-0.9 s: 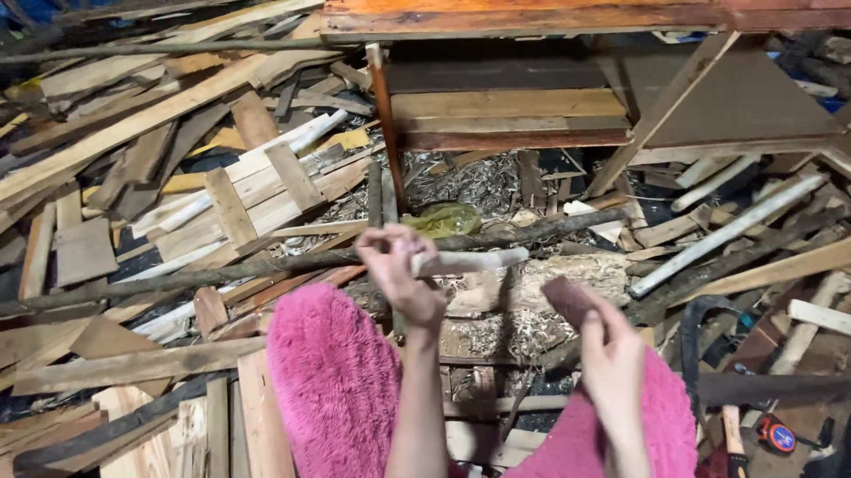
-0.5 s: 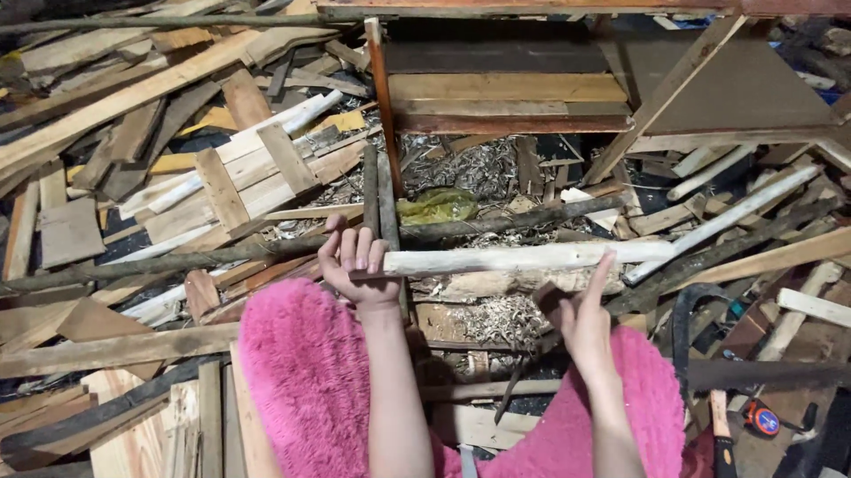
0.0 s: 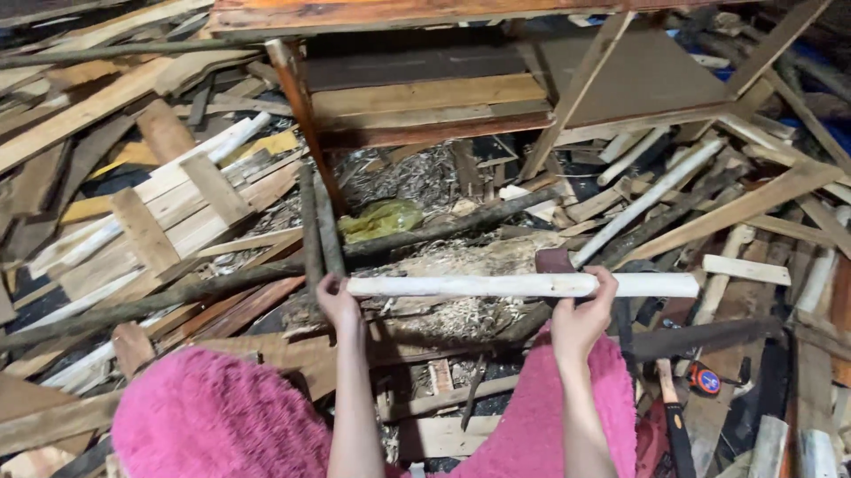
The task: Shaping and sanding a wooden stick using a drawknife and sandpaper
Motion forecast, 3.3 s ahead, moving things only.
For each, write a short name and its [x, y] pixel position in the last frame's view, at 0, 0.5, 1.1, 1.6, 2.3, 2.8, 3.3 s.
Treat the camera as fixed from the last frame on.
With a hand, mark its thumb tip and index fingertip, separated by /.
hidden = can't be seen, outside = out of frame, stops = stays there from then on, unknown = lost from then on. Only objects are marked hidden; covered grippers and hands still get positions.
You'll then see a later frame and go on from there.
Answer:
peeled white wooden stick: [523, 285] [542, 280] [450, 175] [470, 240] [197, 270] [258, 281] [258, 281]
reddish-brown sandpaper piece: [553, 264] [557, 267] [567, 276] [531, 291] [477, 310] [483, 301] [596, 290]
short bark-covered stick: [330, 236] [330, 236] [330, 236] [330, 236] [330, 236] [355, 250] [369, 239]
left hand: [345, 277]/[332, 273] [465, 288]/[446, 237] [455, 300]/[432, 281] [439, 331]/[428, 320] [254, 319]/[211, 332] [368, 331]/[334, 307] [280, 280]/[251, 288]
right hand: [567, 297]/[585, 268] [571, 298]/[581, 269] [572, 281]/[617, 266] [539, 289]/[544, 290] [482, 314]/[487, 304] [490, 301]/[491, 293] [599, 293]/[608, 292]

